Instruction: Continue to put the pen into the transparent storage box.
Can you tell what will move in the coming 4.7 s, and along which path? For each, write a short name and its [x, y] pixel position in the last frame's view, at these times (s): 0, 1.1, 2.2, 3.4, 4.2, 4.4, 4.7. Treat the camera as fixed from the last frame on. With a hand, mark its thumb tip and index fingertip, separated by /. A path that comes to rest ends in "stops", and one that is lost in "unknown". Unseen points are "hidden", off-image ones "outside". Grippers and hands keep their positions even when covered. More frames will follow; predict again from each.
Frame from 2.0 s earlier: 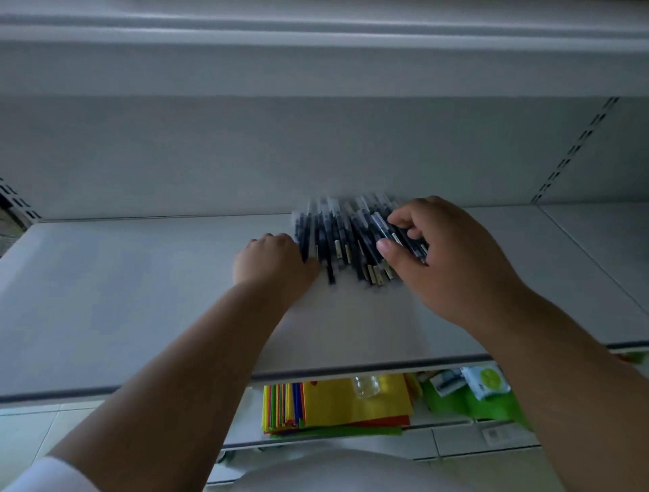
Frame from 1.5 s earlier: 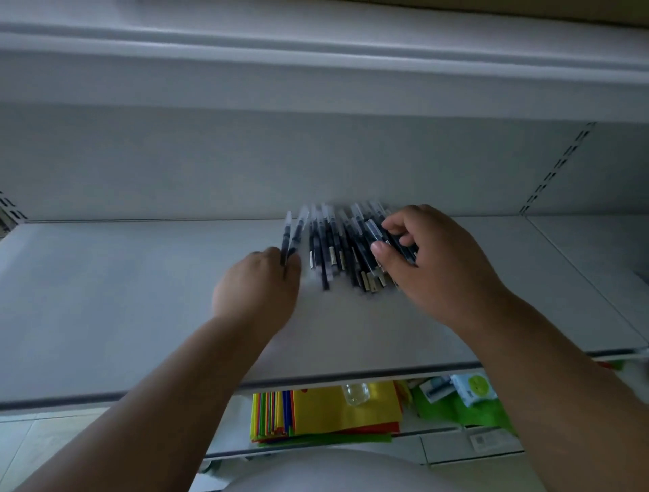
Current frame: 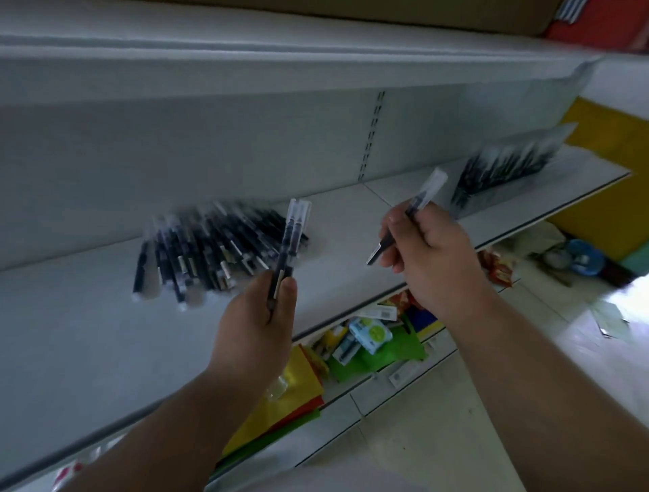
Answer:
black pen with clear cap: [408, 216] outside [596, 128] [572, 145] stops
black pen with clear cap: [295, 246] [611, 214] [601, 161] [596, 159] [591, 128] [587, 129] [571, 144]
black pen with clear cap: [283, 254] [640, 209] outside [646, 155] outside stops
left hand: [289, 278]/[289, 308] [622, 229]/[606, 250] [630, 172]/[610, 188] [623, 170]/[605, 185] stops
right hand: [395, 212]/[384, 231] outside [599, 118]/[591, 124] [603, 143]/[599, 157] [600, 115]/[599, 122] [593, 114]/[599, 122] [575, 134]/[581, 139]

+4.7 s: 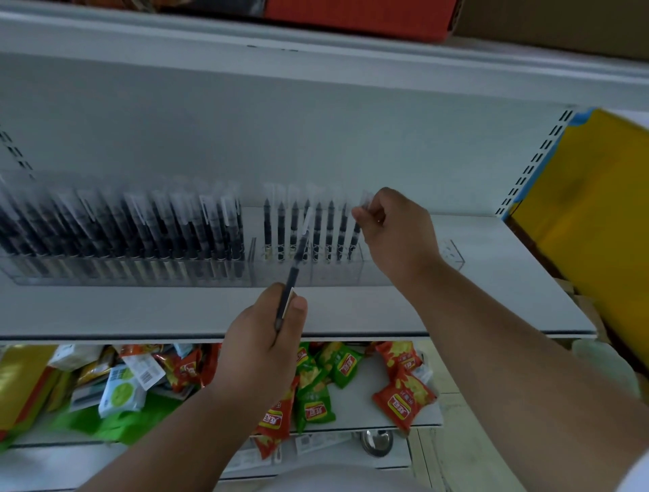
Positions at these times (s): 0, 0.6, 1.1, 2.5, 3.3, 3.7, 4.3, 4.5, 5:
black pen with clear cap: [293, 272] [336, 270] [402, 211] [369, 226] stops
left hand: [301, 299]/[297, 321] [342, 290]/[333, 313] [334, 289]/[328, 265] [323, 295]/[325, 257] [90, 364]/[98, 330] outside outside outside outside
right hand: [358, 206]/[373, 221] [363, 217]/[368, 243] [422, 189]/[414, 204] [367, 221]/[378, 222] [69, 294]/[90, 257] outside outside outside outside

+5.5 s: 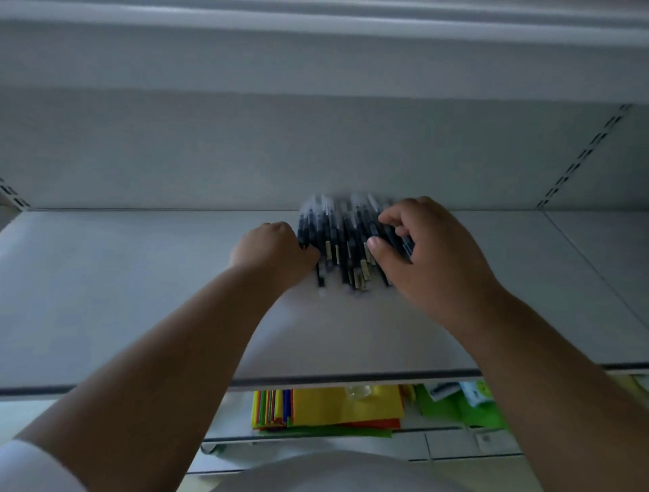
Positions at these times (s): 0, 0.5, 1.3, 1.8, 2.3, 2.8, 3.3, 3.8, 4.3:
black pen with clear cap: hidden hidden [402, 231] [446, 225] outside outside outside outside outside
black pen with clear cap: hidden [308, 229] [305, 238] [344, 246] outside outside outside outside outside
black pen with clear cap: hidden [302, 231] [287, 246] [319, 245] [590, 288] outside outside outside outside
left hand: [307, 247]/[283, 263] [299, 243]/[286, 262] [294, 277]/[312, 278] [324, 272]/[344, 273] [583, 312]/[600, 337] outside outside outside outside
right hand: [372, 239]/[382, 221] [373, 236]/[381, 218] [398, 247]/[410, 248] [434, 233]/[442, 227] outside outside outside outside outside

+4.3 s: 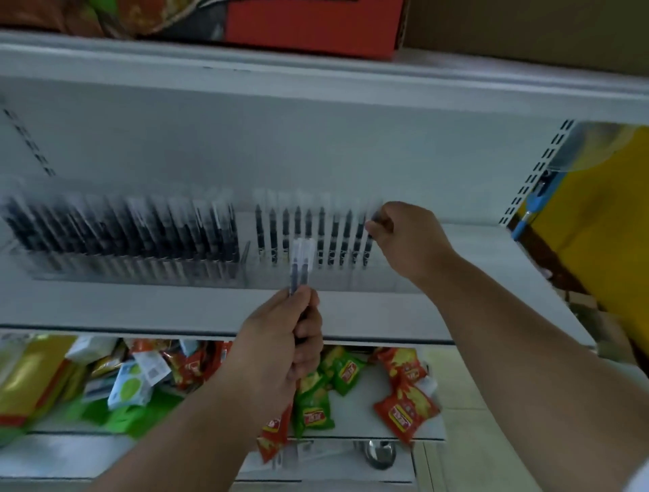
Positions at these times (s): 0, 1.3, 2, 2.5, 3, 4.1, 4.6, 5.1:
black pen with clear cap: [305, 266] [384, 234] [383, 231] [383, 231] [383, 231] [383, 231] [383, 231] hidden
black pen with clear cap: [295, 267] [325, 261] [382, 258] [415, 208] [410, 213] [406, 236] [375, 252] hidden
left hand: [304, 291]/[314, 307] [329, 284]/[350, 295] [378, 270]/[377, 290] [343, 285]/[344, 258] [337, 292]/[343, 258] [328, 292]/[326, 262] [120, 365]/[116, 337] outside
right hand: [369, 220]/[376, 232] [388, 214]/[395, 224] [385, 231]/[388, 245] [423, 181]/[422, 188] [411, 184]/[415, 197] [379, 233]/[395, 225] [136, 275]/[152, 243] outside

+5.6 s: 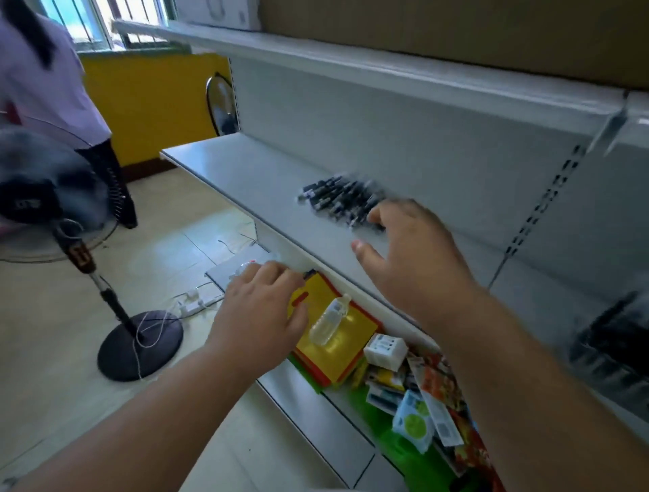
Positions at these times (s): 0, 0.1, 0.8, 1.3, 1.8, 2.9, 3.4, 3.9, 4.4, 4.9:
black pen with clear cap: hidden hidden hidden hidden hidden [320, 148] [344, 170] outside hidden hidden
black pen with clear cap: hidden hidden hidden hidden [305, 170] [294, 169] [339, 206] [494, 381] outside outside
black pen with clear cap: hidden hidden hidden hidden [298, 166] [285, 163] [336, 193] [486, 364] outside outside
left hand: [303, 300]/[300, 287] [291, 269]/[287, 259] [304, 188]/[301, 178] [301, 183]/[301, 180] [290, 175]/[283, 181] [274, 182]/[282, 180] [321, 213]/[333, 214] [454, 385]/[439, 396] outside outside
right hand: [354, 236]/[370, 221] [340, 214]/[355, 200] [317, 168]/[332, 164] [315, 169]/[331, 166] [325, 180]/[339, 179] [336, 192]/[343, 189] [377, 214]/[372, 215] outside unknown

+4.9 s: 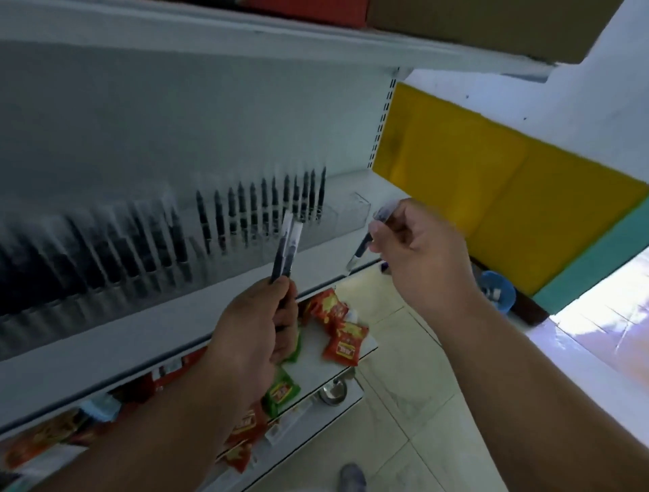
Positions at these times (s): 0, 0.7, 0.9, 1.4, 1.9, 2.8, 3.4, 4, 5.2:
black pen with clear cap: [368, 239] [348, 165] [337, 181] [349, 176] stops
black pen with clear cap: [291, 251] [311, 223] [313, 220] [312, 214] [342, 184] stops
black pen with clear cap: [281, 246] [317, 219] [317, 217] [312, 212] [315, 209] [322, 203] [369, 158] [354, 177] [364, 183]
left hand: [284, 281]/[290, 296] [322, 245]/[341, 252] [324, 243]/[341, 249] [322, 234]/[338, 236] [323, 235]/[337, 239] [327, 227]/[342, 233] [337, 240]/[319, 222] [330, 243]/[318, 217] [328, 255]/[311, 229]
right hand: [373, 221]/[376, 231] [345, 155]/[348, 161] [329, 172]/[337, 179] [335, 184]/[342, 195] [364, 149]/[362, 158] [345, 167]/[352, 179] [371, 146]/[372, 156] [353, 167]/[363, 177] [355, 195]/[357, 180]

